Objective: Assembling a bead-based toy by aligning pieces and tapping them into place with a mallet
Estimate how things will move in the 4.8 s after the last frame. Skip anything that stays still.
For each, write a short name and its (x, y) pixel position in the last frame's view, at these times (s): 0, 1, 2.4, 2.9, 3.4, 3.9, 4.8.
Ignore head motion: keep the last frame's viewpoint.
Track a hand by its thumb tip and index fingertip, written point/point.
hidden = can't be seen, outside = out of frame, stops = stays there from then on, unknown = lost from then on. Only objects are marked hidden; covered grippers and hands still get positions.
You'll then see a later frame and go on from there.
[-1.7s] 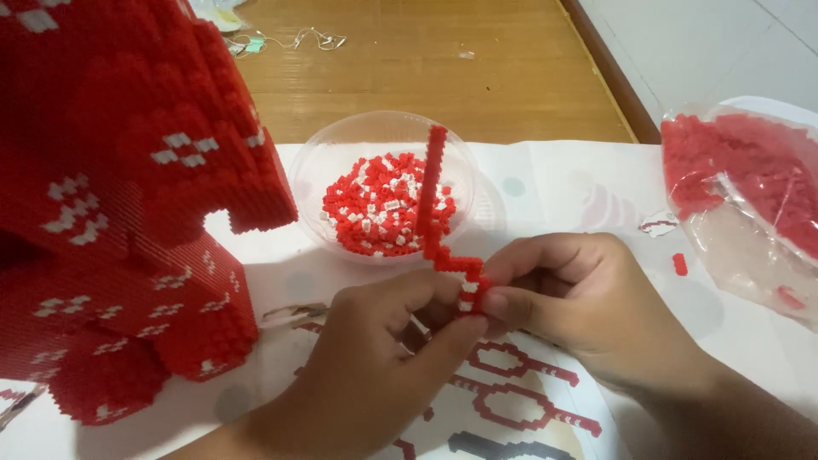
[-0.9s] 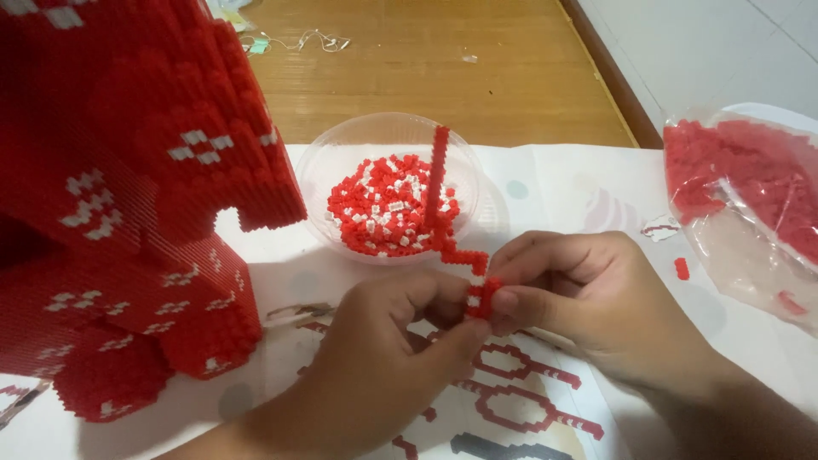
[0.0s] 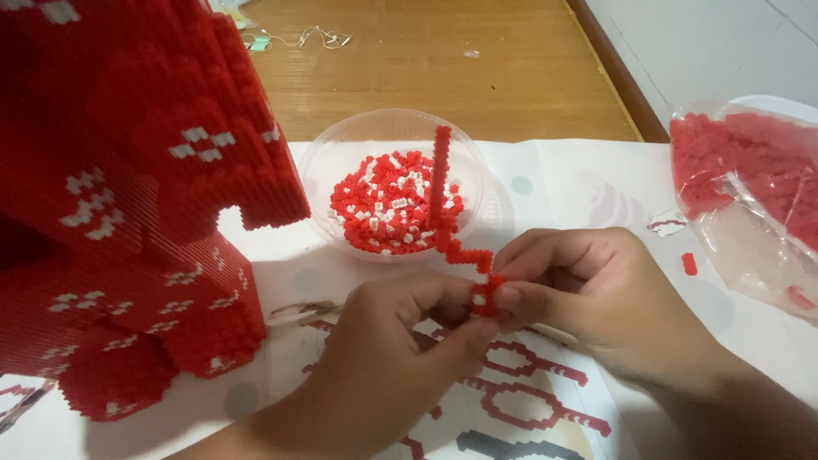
left hand: (489, 321)/(500, 317) (492, 320)/(509, 307) (491, 322)/(509, 307) (490, 321)/(509, 305) (492, 320)/(511, 302) (492, 321)/(510, 303) (489, 318)/(493, 276)

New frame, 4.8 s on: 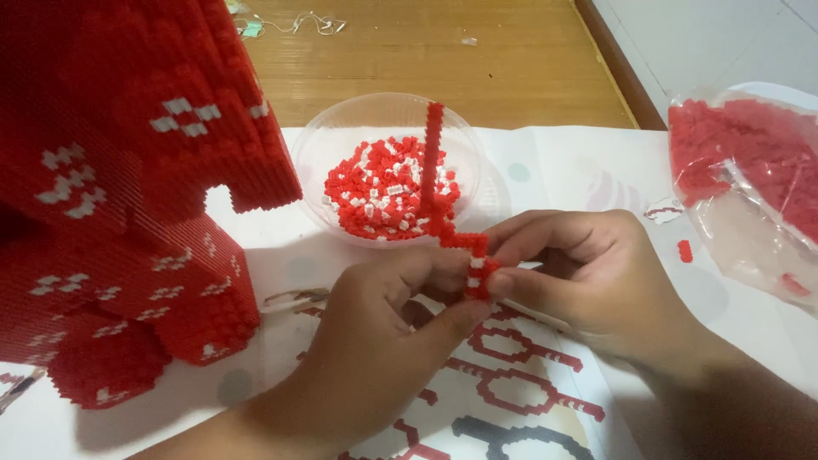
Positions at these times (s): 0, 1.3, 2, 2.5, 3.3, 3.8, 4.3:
red and white zigzag bead assembly: (458, 239) (464, 250) (468, 254) (462, 256) (477, 245) (477, 250) (526, 363)
left hand: (484, 304)/(489, 262) (489, 305)/(492, 278) (492, 308)/(499, 278) (492, 309)/(496, 289) (494, 311)/(497, 259) (494, 313)/(500, 258) (427, 295)/(418, 253)
right hand: (495, 283)/(497, 273) (501, 291)/(507, 284) (506, 296)/(511, 285) (501, 302)/(509, 284) (496, 295)/(495, 289) (493, 299)/(489, 285) (551, 377)/(551, 369)

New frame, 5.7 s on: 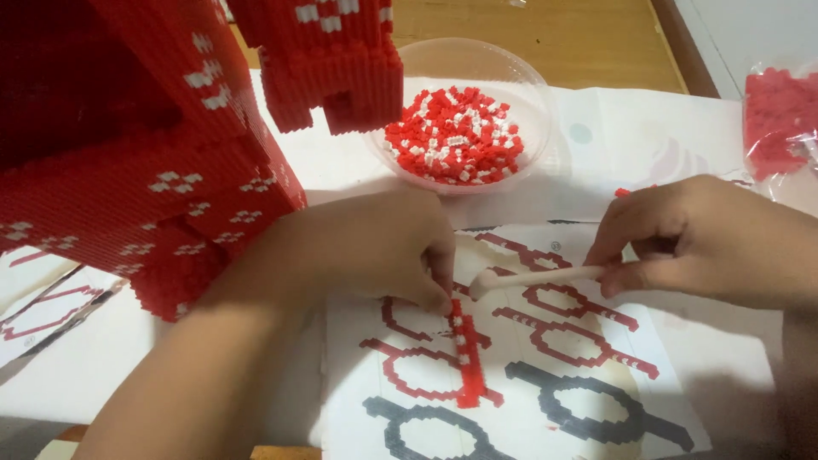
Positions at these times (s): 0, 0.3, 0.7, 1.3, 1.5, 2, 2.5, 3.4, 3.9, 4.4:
red and white zigzag bead assembly: (467, 355) (466, 353) (468, 355) (467, 356) (465, 356) (467, 348) (462, 352) (466, 372) (468, 382) (470, 380)
small wooden mallet: (543, 277) (702, 260) (611, 284) (559, 278) (558, 284) (696, 280) (525, 288) hidden hidden hidden
left hand: (439, 305)/(435, 306) (439, 308)/(436, 304) (442, 309)/(438, 306) (441, 305)/(438, 302) (442, 303)/(440, 302) (437, 302)/(433, 306) (440, 303)/(434, 306) (449, 328)/(457, 316) (436, 328)/(435, 333) (436, 326)/(429, 334)
right hand: (605, 292)/(599, 286) (621, 259)/(610, 242) (599, 267)/(585, 265) (589, 262)/(574, 261) (587, 258)/(573, 255) (596, 265)/(583, 267) (573, 261)/(571, 264) unknown

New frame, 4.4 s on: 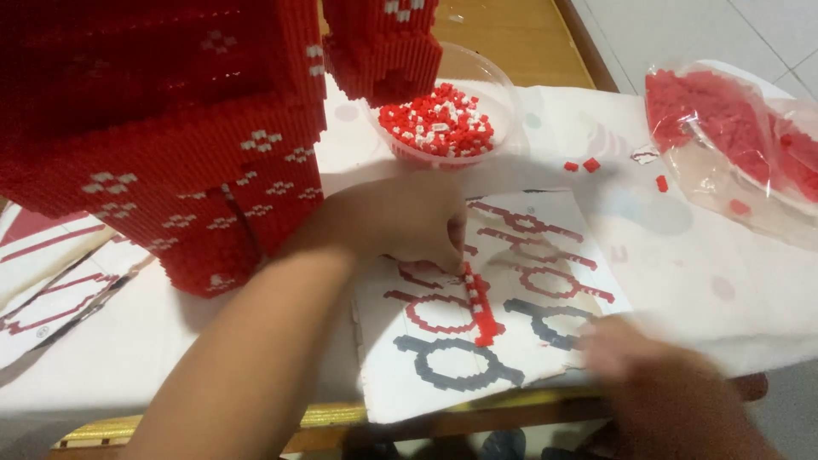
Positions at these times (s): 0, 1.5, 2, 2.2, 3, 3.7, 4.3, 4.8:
red and white zigzag bead assembly: (479, 305) (478, 308) (479, 308) (478, 308) (479, 309) (484, 305) (561, 239) (552, 140)
small wooden mallet: hidden (552, 286) (549, 294) (547, 299) (540, 315) (541, 231) hidden hidden
left hand: (447, 268)/(441, 275) (450, 272)/(444, 276) (449, 270)/(442, 276) (448, 269)/(442, 277) (448, 269)/(442, 277) (460, 289)/(468, 270) (535, 240)/(523, 226) (542, 162)/(548, 151)

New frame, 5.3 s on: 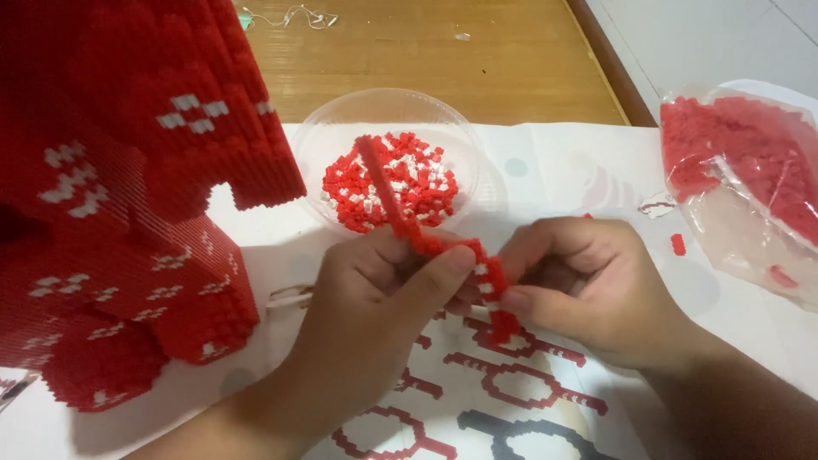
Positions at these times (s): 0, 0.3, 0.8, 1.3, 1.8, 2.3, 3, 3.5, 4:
red and white zigzag bead assembly: (450, 250) (446, 260) (454, 260) (449, 259) (471, 264) (473, 251) (474, 243) (512, 357) (510, 365)
left hand: (465, 255)/(475, 265) (488, 283)/(484, 264) (488, 278)/(484, 261) (483, 276)/(481, 257) (479, 290)/(435, 193) (480, 287)/(444, 156) (497, 308)/(411, 135) (486, 293)/(488, 223) (508, 317)/(524, 287)
right hand: (504, 299)/(502, 285) (498, 295)/(500, 277) (494, 288)/(484, 268) (493, 284)/(489, 270) (603, 192)/(616, 211) (670, 239)/(705, 246) (602, 177)/(587, 166) (541, 354)/(533, 352) (511, 366)/(528, 371)

